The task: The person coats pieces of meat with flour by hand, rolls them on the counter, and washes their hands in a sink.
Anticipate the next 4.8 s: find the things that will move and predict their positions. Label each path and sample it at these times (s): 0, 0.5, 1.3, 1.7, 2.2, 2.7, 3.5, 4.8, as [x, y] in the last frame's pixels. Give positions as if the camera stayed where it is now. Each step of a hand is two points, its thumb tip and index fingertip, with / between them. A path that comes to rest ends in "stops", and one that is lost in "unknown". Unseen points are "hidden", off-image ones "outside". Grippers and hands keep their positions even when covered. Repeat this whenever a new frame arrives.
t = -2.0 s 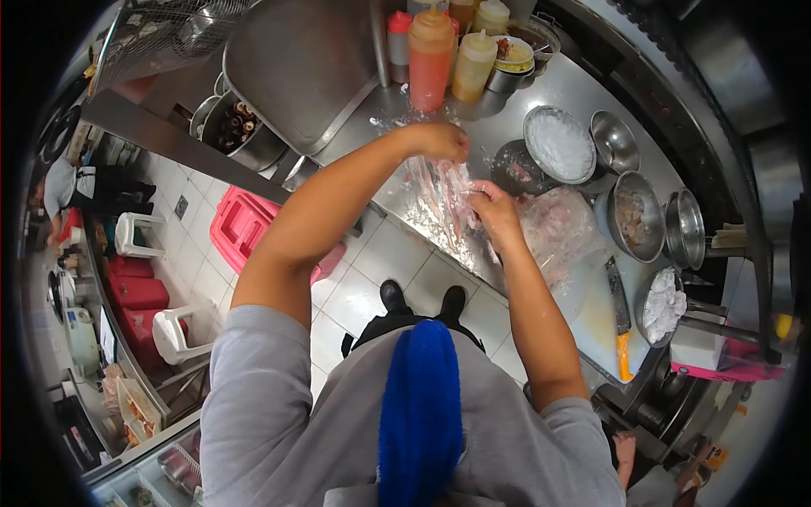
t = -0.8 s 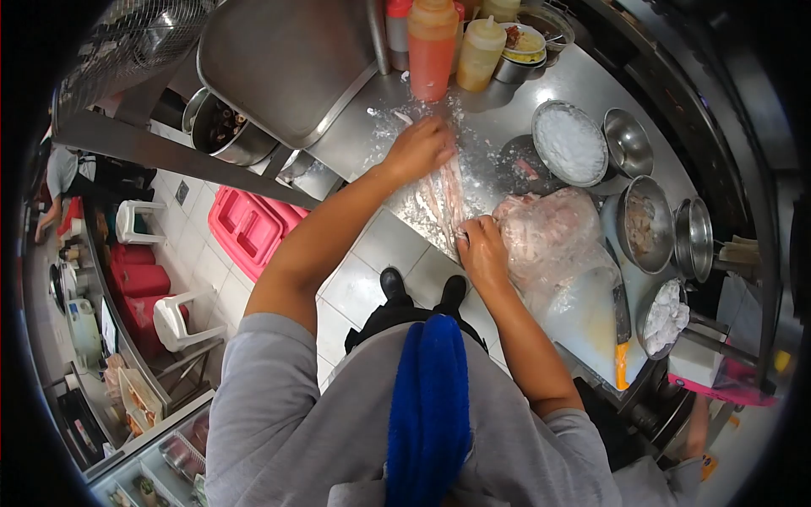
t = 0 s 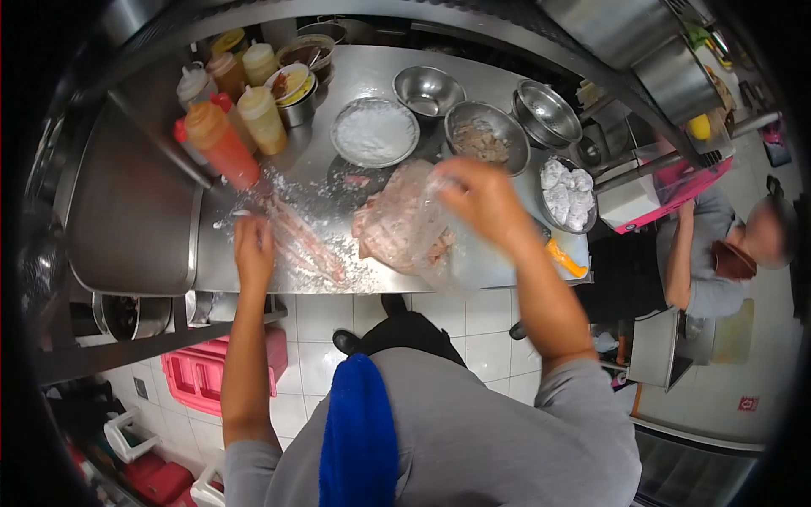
raw bacon strip: [308, 237] [308, 237] [308, 237] [308, 237] [308, 237] [299, 226] [292, 226] [289, 223]
raw shrimp: hidden [497, 148] [373, 141] [370, 135] [310, 238] [308, 238] [303, 239] [315, 241]
left hand: [268, 230]/[264, 225] [273, 341]/[274, 343] [309, 295]/[307, 293] [297, 314]/[294, 311] [305, 256]/[298, 245] [314, 253]/[313, 240] [309, 250]/[305, 240] [305, 246]/[299, 232]
right hand: [441, 191]/[438, 176] [505, 148]/[505, 147] [377, 133]/[374, 127] [379, 131]/[368, 125] [318, 238]/[306, 230] [348, 270]/[344, 260] [339, 266]/[334, 259] [328, 240]/[308, 230]

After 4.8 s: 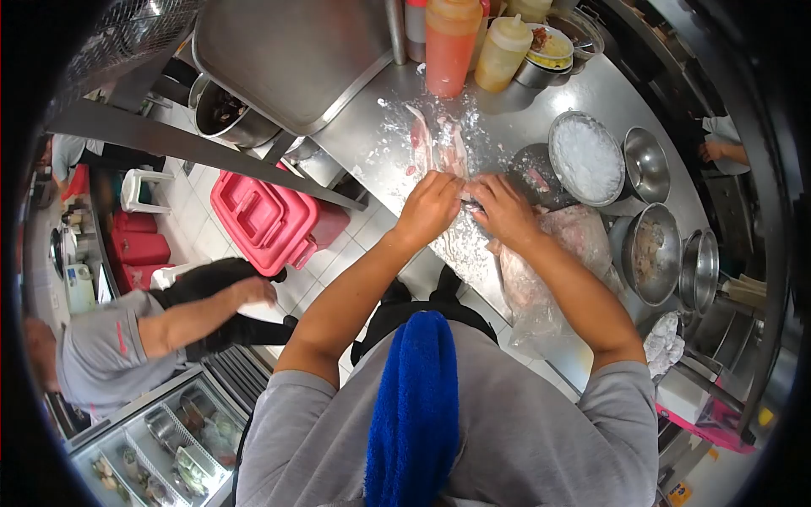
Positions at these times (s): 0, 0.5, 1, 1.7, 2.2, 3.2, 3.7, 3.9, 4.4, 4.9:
raw bacon strip: [455, 162] [458, 169] [455, 162] [452, 167] [453, 166] [459, 175] [461, 165] [459, 166] [458, 155] [461, 143]
left hand: [455, 198]/[462, 183] [455, 207]/[466, 192] [454, 210]/[464, 193] [453, 209]/[462, 193] [456, 199]/[455, 186] [443, 190]/[451, 173] [448, 184]/[456, 165] [450, 177]/[456, 158] [444, 170]/[451, 145] [447, 156]/[453, 134]
right hand: [478, 212]/[471, 189] [554, 157]/[554, 142] [523, 159]/[518, 151] [461, 139]/[457, 128] [472, 213]/[462, 189] [470, 193]/[465, 175] [471, 180]/[467, 156] [473, 189]/[463, 163] [466, 162]/[459, 146] [472, 159]/[469, 129]

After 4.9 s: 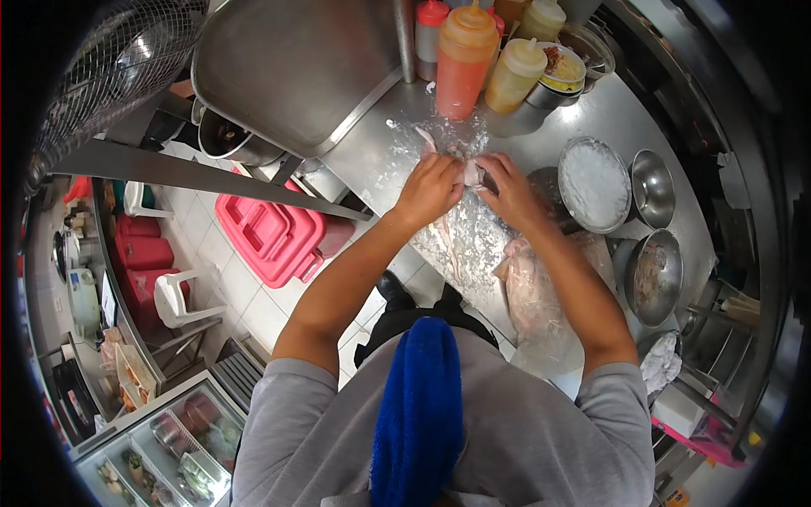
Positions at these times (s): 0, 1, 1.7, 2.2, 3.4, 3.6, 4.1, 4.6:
raw bacon strip: [471, 172] [471, 173] [464, 158] [456, 152] [445, 215] [449, 221] [448, 212] [461, 212]
left hand: [458, 184]/[464, 163] [458, 190]/[462, 168] [455, 165]/[459, 145] [447, 154]/[447, 135] [410, 181]/[447, 182] [407, 184]/[451, 180] [409, 183]/[455, 181] [419, 180]/[465, 181]
right hand: [483, 188]/[481, 158] [485, 188]/[482, 165] [476, 175]/[466, 152] [475, 169]/[463, 145] [453, 239]/[449, 202] [449, 248]/[444, 213] [461, 245]/[454, 212] [472, 240]/[460, 217]

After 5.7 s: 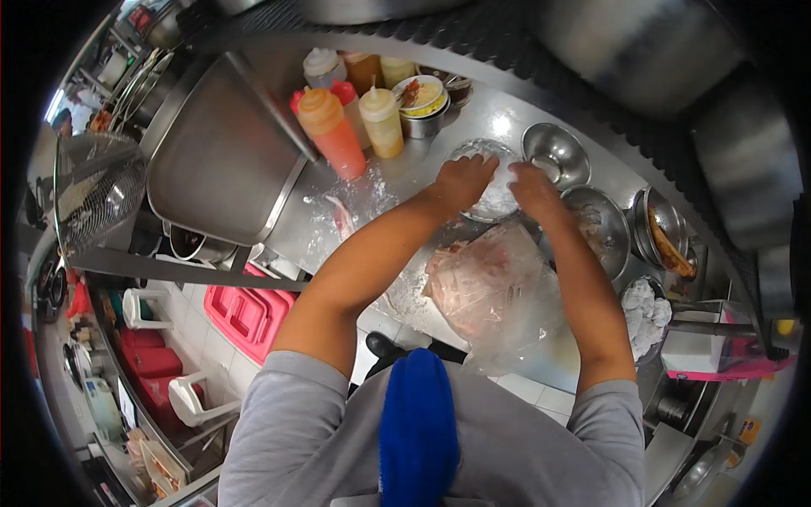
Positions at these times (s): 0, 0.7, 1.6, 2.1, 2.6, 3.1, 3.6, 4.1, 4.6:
raw bacon strip: [489, 185] [469, 181] [469, 175] [475, 183] [488, 188] [477, 185] [477, 184] [494, 166] [476, 188]
left hand: [480, 188]/[488, 169] [408, 212]/[408, 195] [441, 183]/[453, 184] [465, 154]/[483, 168] [499, 168]/[505, 165] [493, 161]/[499, 161] [488, 158]/[494, 162] [486, 180]/[484, 160] [423, 212]/[419, 186]
right hand: [515, 176]/[511, 166] [485, 182]/[469, 170] [489, 188]/[482, 157] [483, 199]/[477, 163] [491, 182]/[480, 146] [484, 189]/[468, 155] [483, 189]/[468, 157] [507, 177]/[498, 142] [495, 172]/[490, 172]

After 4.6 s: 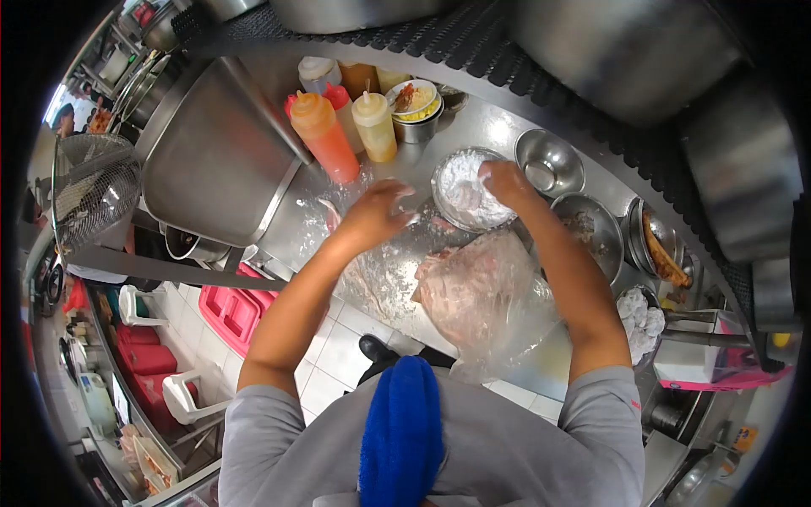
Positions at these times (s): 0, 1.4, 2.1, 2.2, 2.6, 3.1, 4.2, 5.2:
raw bacon strip: [468, 194] [470, 189] [579, 218] [628, 259] [646, 324] hidden hidden hidden
left hand: [412, 218]/[409, 192] [337, 314]/[337, 296] [367, 328]/[371, 312] [367, 332]/[371, 317] [430, 375]/[444, 356] [617, 479]/[620, 469] [706, 468]/[705, 464] [709, 472]/[706, 470]
right hand: [487, 178]/[482, 178] [477, 205]/[472, 183] [584, 233]/[582, 203] [627, 273]/[632, 245] [650, 330]/[658, 311] [636, 490]/[639, 479] [687, 505]/[689, 500] [707, 471]/[709, 468]

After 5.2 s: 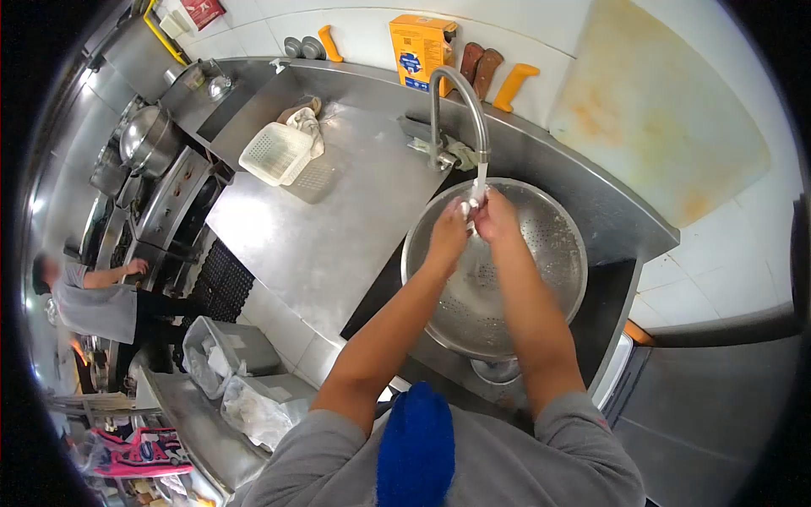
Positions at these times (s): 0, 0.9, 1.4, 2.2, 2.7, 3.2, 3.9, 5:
left hand: [461, 206]/[466, 205] [488, 188]/[485, 189] [474, 196]/[484, 191] outside unknown
right hand: [483, 184]/[474, 183] [469, 203]/[477, 184] [470, 145]/[459, 155] [291, 360]/[307, 365] outside/[157, 505] [360, 468]/[364, 458] outside outside

